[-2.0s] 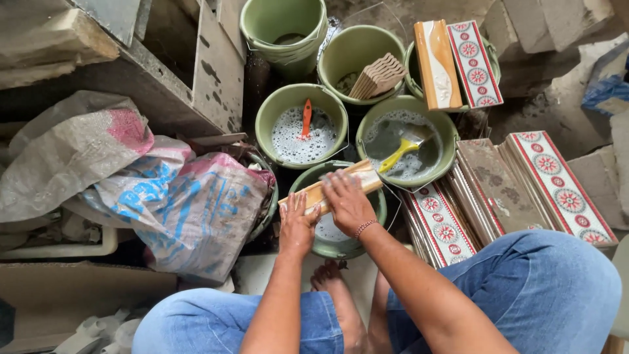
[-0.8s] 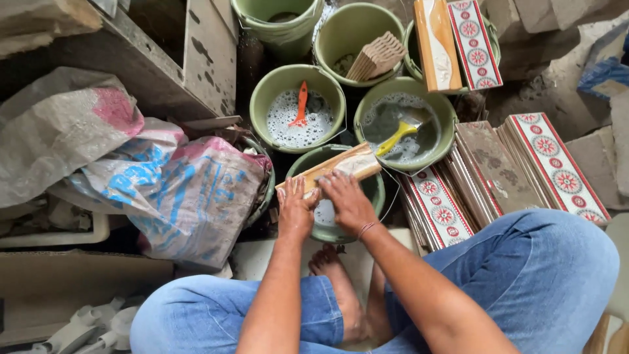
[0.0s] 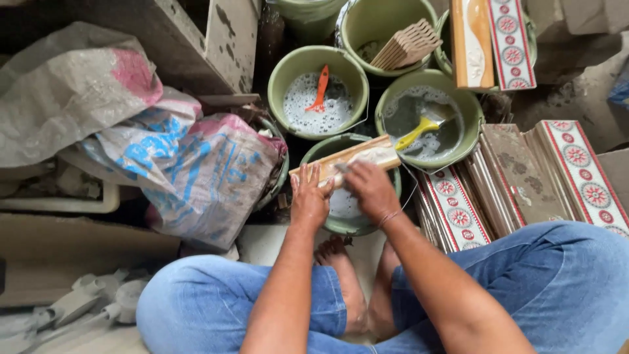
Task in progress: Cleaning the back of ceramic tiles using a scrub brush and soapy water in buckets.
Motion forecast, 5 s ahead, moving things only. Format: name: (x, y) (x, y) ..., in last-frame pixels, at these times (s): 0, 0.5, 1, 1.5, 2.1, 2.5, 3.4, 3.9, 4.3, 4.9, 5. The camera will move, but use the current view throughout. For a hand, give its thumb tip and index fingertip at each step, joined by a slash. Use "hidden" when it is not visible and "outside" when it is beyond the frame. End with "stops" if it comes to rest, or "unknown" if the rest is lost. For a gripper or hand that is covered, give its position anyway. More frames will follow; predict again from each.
small gray scrubbing pad: (343, 172) (378, 161) (379, 161) (382, 160) (387, 158) (387, 159) (388, 157) (387, 157) (386, 152) (345, 157) (340, 164)
left hand: (328, 195)/(336, 182) (348, 161)/(335, 167) (364, 164)/(349, 167) (367, 161)/(355, 164) (373, 155)/(361, 159) (375, 156)/(364, 161) (371, 161)/(360, 167) (370, 161)/(359, 167) (360, 167)/(350, 174) (329, 183)/(327, 174) (329, 183)/(328, 174)
right hand: (347, 182)/(343, 176) (378, 161)/(384, 152) (376, 161)/(383, 152) (379, 161)/(386, 152) (385, 158)/(393, 152) (385, 159)/(392, 153) (384, 157)/(391, 152) (384, 160)/(391, 153) (384, 158)/(386, 149) (346, 175)/(335, 159) (345, 179)/(332, 167)

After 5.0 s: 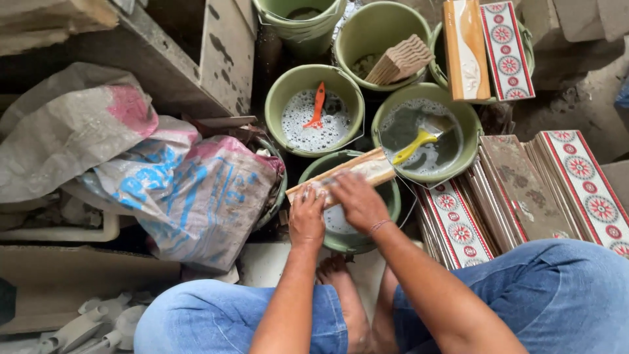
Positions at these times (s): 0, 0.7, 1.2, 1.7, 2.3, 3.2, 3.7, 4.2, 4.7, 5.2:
small gray scrubbing pad: (335, 183) (348, 175) (368, 175) (375, 168) (376, 169) (372, 170) (370, 163) (343, 179) (355, 166) (356, 180)
left hand: (325, 202)/(324, 193) (326, 204)/(325, 195) (330, 190)/(325, 195) (348, 167)/(333, 167) (368, 157)/(365, 120) (352, 171)/(341, 141) (327, 202)/(312, 179) stops
right hand: (340, 197)/(328, 187) (335, 186)/(338, 179) (361, 178)/(364, 173) (361, 176)/(369, 163) (358, 183)/(370, 162) (370, 178)/(372, 165) (366, 172)/(369, 163) (332, 197)/(328, 184) (345, 187)/(351, 164) (363, 185)/(344, 166)

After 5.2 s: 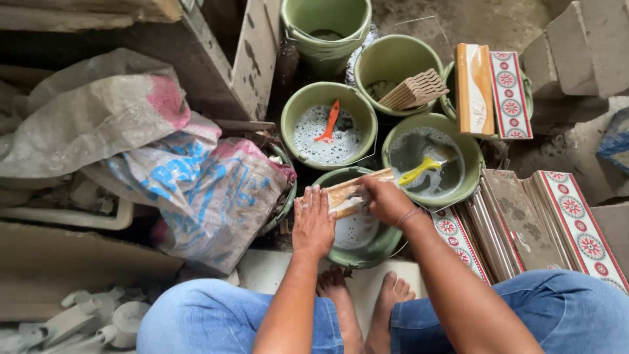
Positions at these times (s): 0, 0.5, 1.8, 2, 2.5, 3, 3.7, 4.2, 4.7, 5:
small gray scrubbing pad: (365, 195) (361, 182) (372, 173) (387, 180) (392, 189) (379, 193) (374, 175) (338, 190) (343, 190) (357, 194)
left hand: (335, 212)/(324, 191) (335, 214)/(324, 191) (335, 214)/(323, 191) (335, 215)/(323, 192) (336, 215)/(325, 193) (336, 214)/(326, 192) (333, 219)/(323, 194) (335, 225)/(321, 196) (330, 230)/(321, 200) (328, 229)/(325, 203)
right hand: (371, 201)/(354, 181) (357, 205)/(357, 185) (355, 191)/(359, 170) (373, 204)/(381, 183) (375, 197)/(397, 183) (355, 208)/(369, 191) (361, 195)/(363, 174) (333, 208)/(327, 189) (348, 218)/(338, 202) (359, 190)/(366, 181)

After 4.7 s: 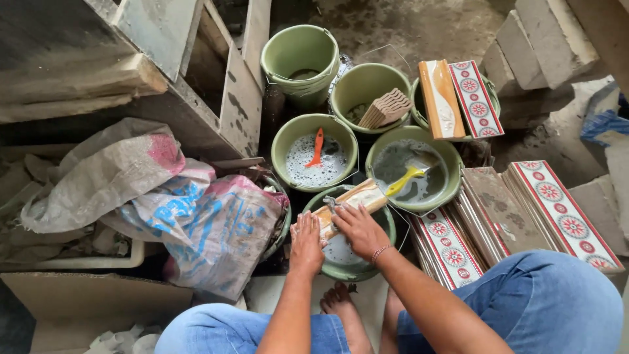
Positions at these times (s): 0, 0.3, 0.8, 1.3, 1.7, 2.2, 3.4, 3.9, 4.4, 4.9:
small gray scrubbing pad: (333, 205) (348, 207) (353, 207) (368, 203) (371, 195) (374, 201) (346, 195) (365, 187) (366, 194) (366, 205)
left hand: (328, 243)/(316, 217) (326, 243)/(319, 219) (321, 247)/(318, 226) (325, 246)/(322, 226) (316, 245)/(320, 228) (320, 247)/(319, 228) (318, 246)/(318, 231) (312, 247)/(320, 232) stops
right hand: (341, 230)/(330, 216) (349, 203)/(355, 193) (353, 221)/(344, 204) (369, 203)/(370, 182) (364, 207)/(364, 187) (361, 213)/(364, 192) (343, 212)/(333, 194) (362, 198)/(355, 183) (363, 207)/(363, 188) (350, 221)/(355, 203)

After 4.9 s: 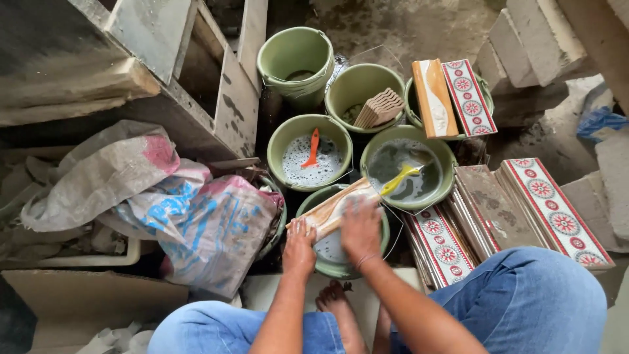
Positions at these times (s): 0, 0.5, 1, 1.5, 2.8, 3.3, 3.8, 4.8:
orange and white ceramic border tile: (333, 211) (335, 210) (338, 213) (336, 211) (346, 216) (338, 215) (335, 214) (334, 208)
small gray scrubbing pad: (359, 205) (322, 204) (316, 224) (335, 198) (399, 173) (396, 166) (373, 185) (368, 187)
left hand: (306, 245)/(315, 230) (309, 242)/(316, 232) (316, 242)/(315, 242) (316, 239)/(314, 240) (339, 211)/(332, 207) (343, 219)/(329, 222) (346, 215)/(338, 219) (326, 232)/(322, 215)
right hand: (343, 220)/(347, 202) (315, 225)/(311, 208) (321, 234)/(309, 223) (327, 205)/(333, 203) (400, 181)/(406, 166) (395, 177)/(401, 158) (378, 185)/(373, 173) (362, 203)/(363, 184)

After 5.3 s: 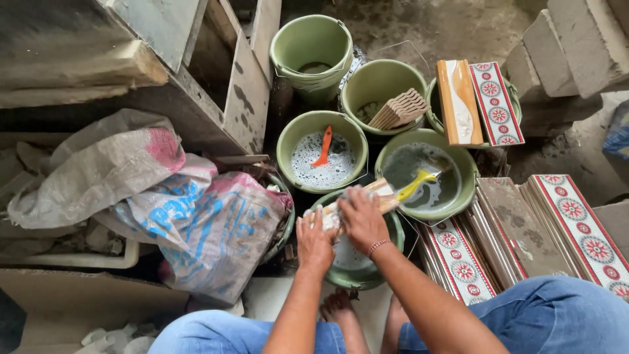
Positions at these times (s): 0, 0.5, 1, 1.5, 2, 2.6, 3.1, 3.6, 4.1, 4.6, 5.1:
small gray scrubbing pad: (352, 197) (354, 196) (381, 182) (356, 196) (335, 213) (374, 190) (335, 220) (377, 199) (367, 213) (335, 233) (374, 210)
left hand: (339, 242)/(338, 230) (338, 247)/(340, 219) (337, 234)/(342, 227) (337, 236)/(342, 228) (332, 246)/(335, 239) (333, 254)/(335, 239) (331, 248)/(333, 240) stops
right hand: (340, 216)/(337, 202) (352, 211)/(344, 199) (377, 195)/(372, 181) (352, 217)/(339, 203) (342, 223)/(324, 208) (355, 208)/(348, 193) (344, 235)/(326, 222) (367, 209)/(359, 197) (363, 224)/(347, 216) (346, 247)/(327, 237) (374, 220)/(358, 211)

